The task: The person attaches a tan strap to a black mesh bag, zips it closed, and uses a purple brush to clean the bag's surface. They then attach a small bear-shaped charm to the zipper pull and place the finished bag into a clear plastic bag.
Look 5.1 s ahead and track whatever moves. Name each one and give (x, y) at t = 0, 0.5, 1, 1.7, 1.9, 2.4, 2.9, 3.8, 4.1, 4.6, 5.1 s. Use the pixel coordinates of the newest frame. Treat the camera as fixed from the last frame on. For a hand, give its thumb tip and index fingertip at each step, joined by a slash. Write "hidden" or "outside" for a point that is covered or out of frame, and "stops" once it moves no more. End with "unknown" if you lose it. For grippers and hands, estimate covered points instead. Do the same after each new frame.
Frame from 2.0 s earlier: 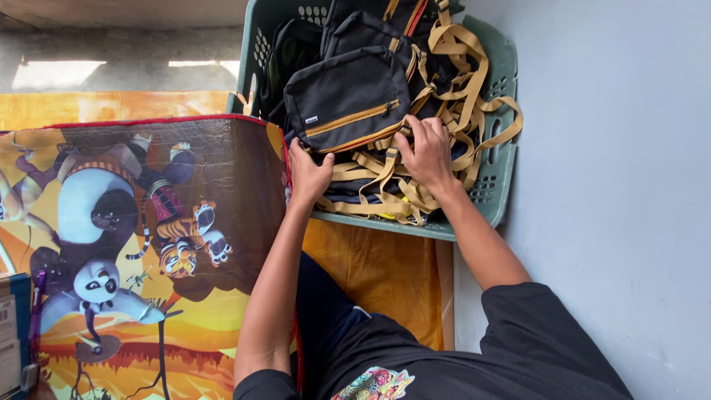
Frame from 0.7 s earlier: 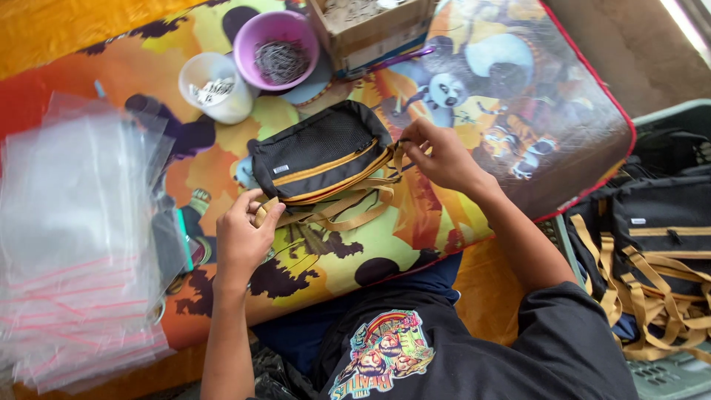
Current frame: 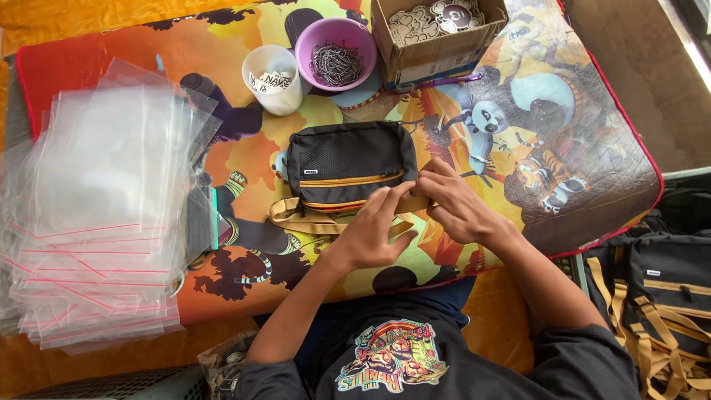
black mesh bag with tan strap: (351, 164) (361, 169) (381, 169) (390, 166) (390, 166) (381, 171) (393, 167) (405, 168) (401, 175) (391, 173) (387, 174)
left hand: (413, 237)/(416, 184) (413, 204)/(409, 204) (378, 214)/(389, 199) (352, 205)/(354, 201) (364, 214)/(369, 208) (381, 216)/(392, 201) (370, 223)/(374, 208) (374, 223)/(374, 208) (372, 234)/(366, 221) (374, 207)/(376, 217) (386, 234)/(377, 221)
right hand: (427, 210)/(423, 209) (459, 156)/(452, 152) (402, 226)/(406, 201) (434, 197)/(441, 186) (434, 182)/(446, 191) (471, 172)/(473, 165) (489, 161)/(507, 158) (502, 158)/(526, 158) (443, 206)/(443, 187) (432, 208)/(444, 192) (419, 206)/(420, 196)

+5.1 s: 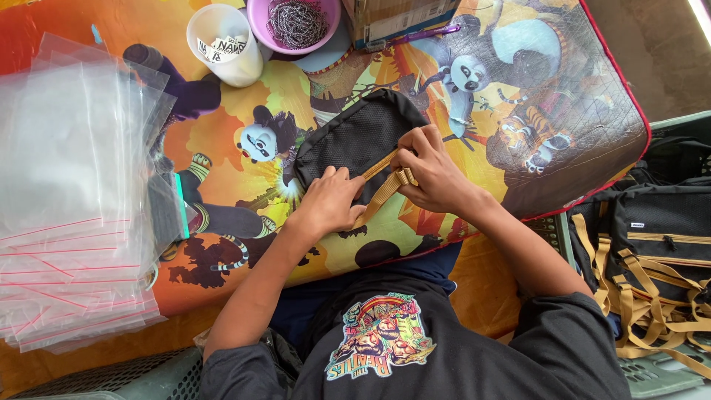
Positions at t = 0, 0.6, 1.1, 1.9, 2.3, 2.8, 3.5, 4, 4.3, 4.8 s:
black mesh bag with tan strap: (360, 147) (363, 149) (372, 158) (376, 151) (368, 151) (367, 148) (364, 160) (353, 153) (349, 153) (347, 161)
left hand: (365, 209)/(354, 197) (358, 215)/(354, 200) (342, 194)/(341, 188) (359, 212)/(352, 201) (337, 212)/(335, 199) (332, 209)/(337, 197) (316, 209)/(315, 181) (307, 200)/(304, 172) (342, 189)/(335, 149) (332, 197)/(341, 148)
right hand: (394, 179)/(395, 168) (395, 197)/(394, 180) (373, 220)/(377, 215) (370, 170)/(369, 166) (378, 195)/(376, 180) (380, 174)/(376, 154) (410, 195)/(405, 167) (376, 206)/(380, 183) (358, 183)/(346, 155) (343, 189)/(343, 157)

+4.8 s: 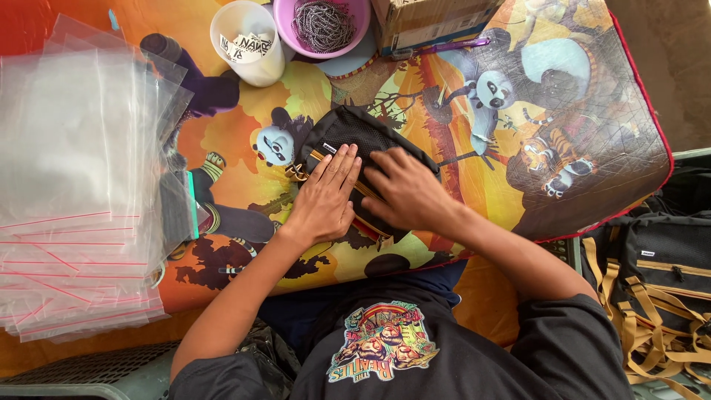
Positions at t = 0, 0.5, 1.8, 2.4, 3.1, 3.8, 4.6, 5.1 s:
purple toothbrush: (452, 47) (452, 47) (386, 94) (405, 118) (428, 166) (419, 235) (396, 222) (433, 220)
left hand: (347, 207)/(361, 159) (349, 175)/(341, 129) (337, 177)/(337, 149) (339, 181)/(339, 149) (363, 193)/(344, 146) stops
right hand: (361, 202)/(363, 168) (360, 201)/(373, 158) (397, 109)/(404, 105) (421, 123)/(419, 124) (442, 174)/(449, 165) (445, 235)/(437, 232) (413, 220)/(413, 223) (452, 221)/(450, 217)

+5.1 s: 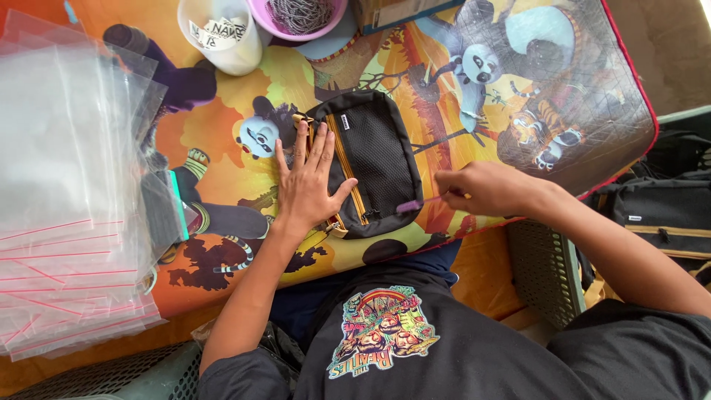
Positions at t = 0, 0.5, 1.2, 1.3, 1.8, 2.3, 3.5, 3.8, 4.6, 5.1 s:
purple toothbrush: (429, 201) (367, 182) (365, 162) (362, 208) (356, 146) (399, 107) (415, 148) (396, 185) (408, 109) (404, 120)
left hand: (357, 180)/(333, 132) (328, 166)/(328, 135) (327, 171)/(329, 135) (326, 171)/(328, 135) (337, 186)/(317, 141) (340, 189)/(347, 153) (342, 188)/(348, 152) (344, 187)/(348, 154) (326, 175)/(286, 145) (378, 197)/(368, 148)
right hand: (448, 200)/(446, 197) (388, 191)/(386, 181) (381, 166)/(384, 160) (378, 206)/(377, 206) (374, 149)/(373, 141) (424, 106)/(411, 103) (437, 169)/(435, 146) (419, 180)/(405, 175) (403, 125)/(411, 122) (411, 135)/(413, 129)

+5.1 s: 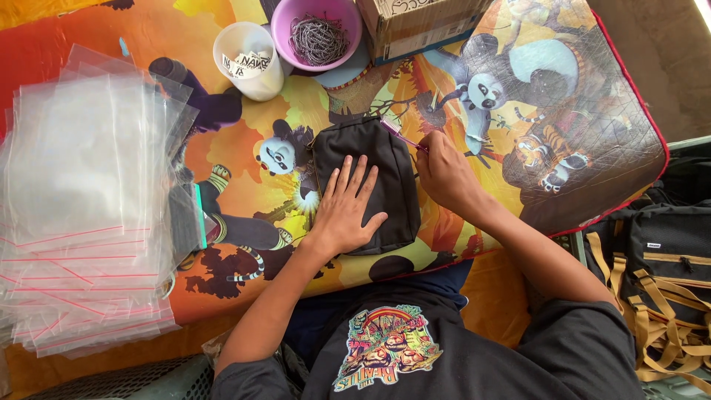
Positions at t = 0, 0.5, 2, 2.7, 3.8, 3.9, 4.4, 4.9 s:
purple toothbrush: (411, 141) (395, 132) (430, 256) (396, 250) (373, 193) (371, 211) (359, 138) (392, 122)
left hand: (385, 213)/(376, 167) (386, 215)/(376, 168) (371, 204)/(378, 168) (356, 189)/(358, 155) (335, 223)/(294, 159) (351, 234)/(303, 171) (354, 232)/(343, 182) (353, 230)/(350, 187)
right hand: (417, 155)/(420, 150) (413, 137)/(411, 135) (454, 250)/(447, 252) (412, 249)/(413, 247) (397, 199)/(401, 192) (392, 210)/(393, 203) (378, 143)/(381, 135) (410, 132)/(411, 124)

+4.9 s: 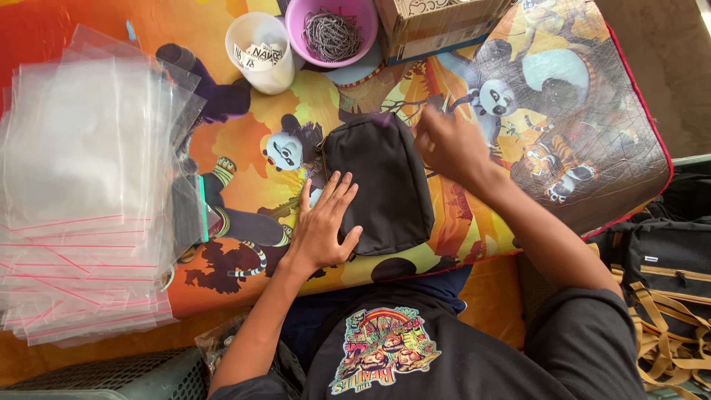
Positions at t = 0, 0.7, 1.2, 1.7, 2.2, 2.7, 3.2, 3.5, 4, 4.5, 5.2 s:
black mesh bag with tan strap: (377, 184) (379, 182) (380, 183) (381, 181) (378, 182) (377, 191) (377, 195) (377, 192) (378, 193) (392, 175) (357, 178)
purple toothbrush: (404, 123) (427, 164) (429, 158) (461, 164) (417, 205) (383, 259) (393, 131) (378, 102) (313, 176) (340, 137) (441, 105)
left hand: (359, 230)/(358, 187) (361, 229)/(359, 187) (362, 229)/(360, 187) (362, 230)/(362, 186) (358, 229)/(356, 181) (346, 218)/(347, 176) (357, 230)/(351, 177) (358, 231)/(351, 177) (320, 232)/(309, 202) (324, 220)/(328, 209) (394, 214)/(401, 202)
right hand: (422, 134)/(423, 127) (446, 172)/(449, 169) (452, 172)/(455, 167) (479, 179)/(484, 177) (440, 215)/(441, 208) (402, 253)/(406, 248) (408, 139)/(411, 131) (398, 112)/(403, 104) (319, 197)/(350, 188) (364, 168)/(380, 164) (453, 115)/(447, 114)

